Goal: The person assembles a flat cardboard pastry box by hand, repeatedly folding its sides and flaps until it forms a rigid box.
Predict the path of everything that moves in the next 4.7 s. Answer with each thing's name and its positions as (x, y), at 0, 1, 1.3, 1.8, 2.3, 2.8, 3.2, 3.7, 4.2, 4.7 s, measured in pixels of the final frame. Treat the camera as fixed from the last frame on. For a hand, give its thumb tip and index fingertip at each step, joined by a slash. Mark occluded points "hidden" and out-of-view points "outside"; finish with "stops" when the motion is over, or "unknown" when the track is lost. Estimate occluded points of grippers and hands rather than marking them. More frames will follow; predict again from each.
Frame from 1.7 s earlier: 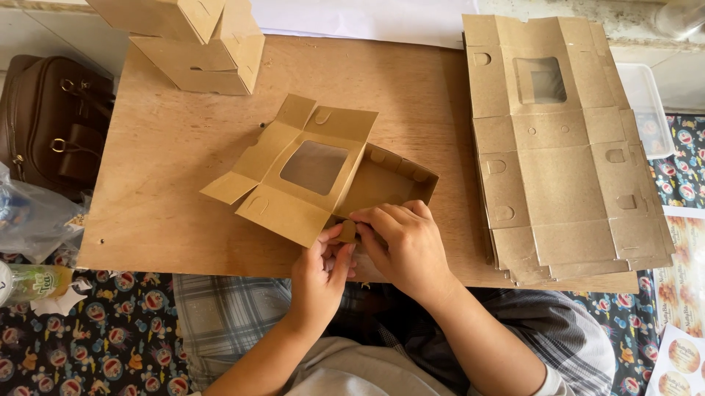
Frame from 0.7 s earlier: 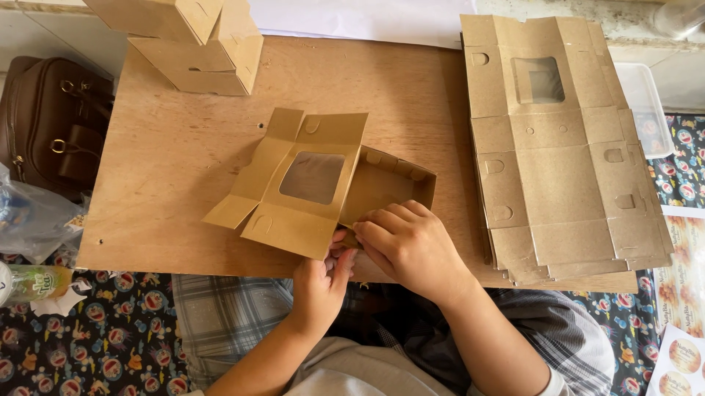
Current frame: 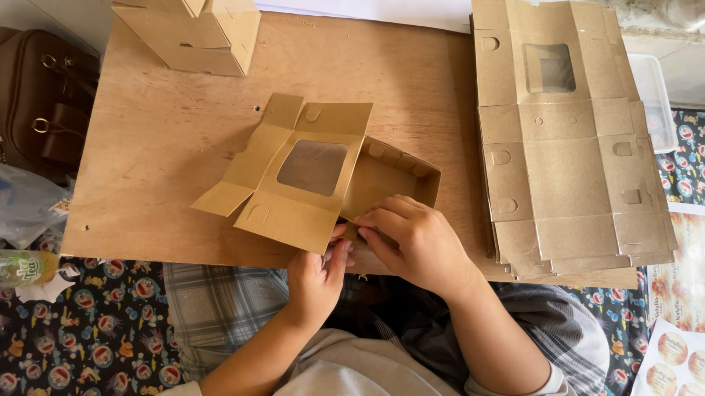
brown cardboard pastry box with window: (342, 177) (343, 181) (349, 180) (352, 181) (357, 181) (362, 182) stops
left hand: (346, 241)/(342, 223) (342, 249)/(344, 239) (339, 248)/(336, 236) (346, 248)/(343, 235) (347, 264)/(348, 251) (355, 276)/(365, 254) (349, 246)/(353, 228) (354, 242)/(359, 223) (355, 240)/(359, 225) (355, 246)/(361, 229)
right hand: (365, 230)/(366, 228) (362, 235)/(352, 223) (359, 248)/(347, 225) (358, 249)/(350, 218) (359, 246)/(352, 219) (372, 239)/(358, 224) (370, 241)/(364, 233) (369, 237)/(380, 238) (371, 239)/(378, 236) (374, 254)/(375, 231)

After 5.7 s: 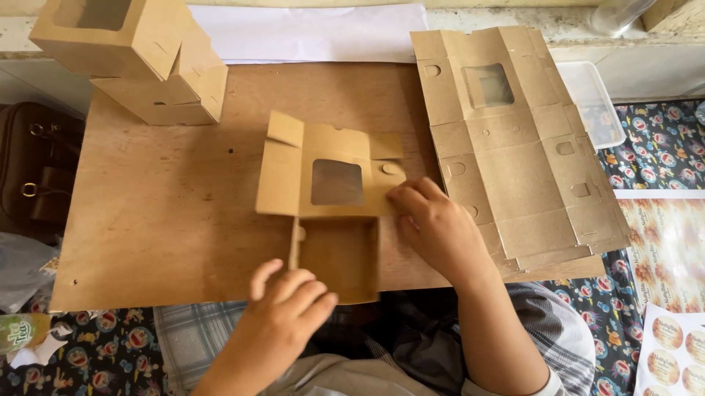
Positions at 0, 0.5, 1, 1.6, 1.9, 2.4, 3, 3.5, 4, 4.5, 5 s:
brown cardboard pastry box with window: (334, 211) (285, 221) (275, 210) (273, 204) (280, 196) (282, 196) (278, 198) (279, 204) (281, 204) (284, 208) (285, 209)
left hand: (325, 313)/(336, 298) (325, 322)/(317, 259) (299, 280)/(314, 249) (318, 270)/(325, 247) (318, 260)/(323, 254) (332, 270)/(330, 252) (323, 266)/(332, 251) (333, 261)/(341, 269) (337, 262)/(345, 262) (336, 263)/(344, 259) (330, 263)/(343, 257)
right hand: (410, 217)/(393, 195) (419, 236)/(394, 194) (402, 254)/(376, 217) (366, 246)/(367, 236) (351, 241)/(347, 233) (350, 238)/(347, 230) (349, 249)/(345, 243) (352, 255)/(348, 247) (354, 257)/(351, 249) (352, 258)/(341, 243) (359, 264)/(339, 245)

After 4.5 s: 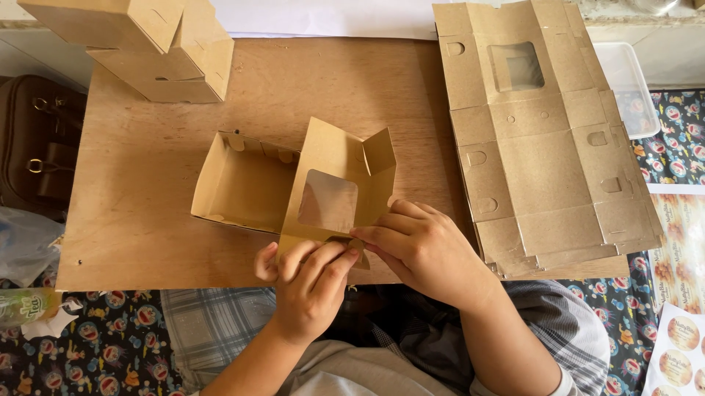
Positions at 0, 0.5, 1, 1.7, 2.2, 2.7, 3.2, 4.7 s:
left hand: (348, 251)/(356, 248) (342, 251)/(356, 246) (347, 257)/(355, 246) (342, 254)/(346, 237) (345, 256)/(349, 238) (346, 254)/(350, 235) (340, 255)/(347, 245) (349, 252)/(350, 262)
right hand: (366, 248)/(355, 231) (372, 254)/(352, 234) (356, 276)/(347, 234) (359, 259)/(358, 236) (363, 263)/(362, 240) (362, 265)/(364, 244) (367, 260)/(365, 249) (360, 249)/(364, 246)

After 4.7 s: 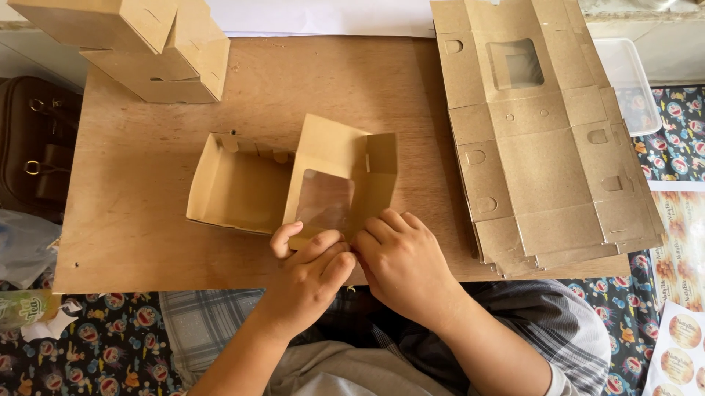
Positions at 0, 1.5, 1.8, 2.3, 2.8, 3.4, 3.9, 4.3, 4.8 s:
brown cardboard pastry box with window: (293, 189) (337, 190) (347, 218) (342, 200) (336, 165) (333, 157) (335, 163) stops
left hand: (348, 251)/(350, 262) (316, 252)/(310, 262) (256, 218)/(284, 196) (334, 299)/(337, 294) (323, 229)/(325, 213) (312, 224)/(311, 208) (317, 227)/(320, 228) stops
right hand: (360, 249)/(363, 246) (431, 199)/(415, 186) (435, 221)/(395, 207) (419, 246)/(388, 201) (346, 250)/(354, 250) (334, 233)/(339, 249) (331, 225)/(337, 244) (333, 225)/(337, 244) (332, 232)/(334, 245)

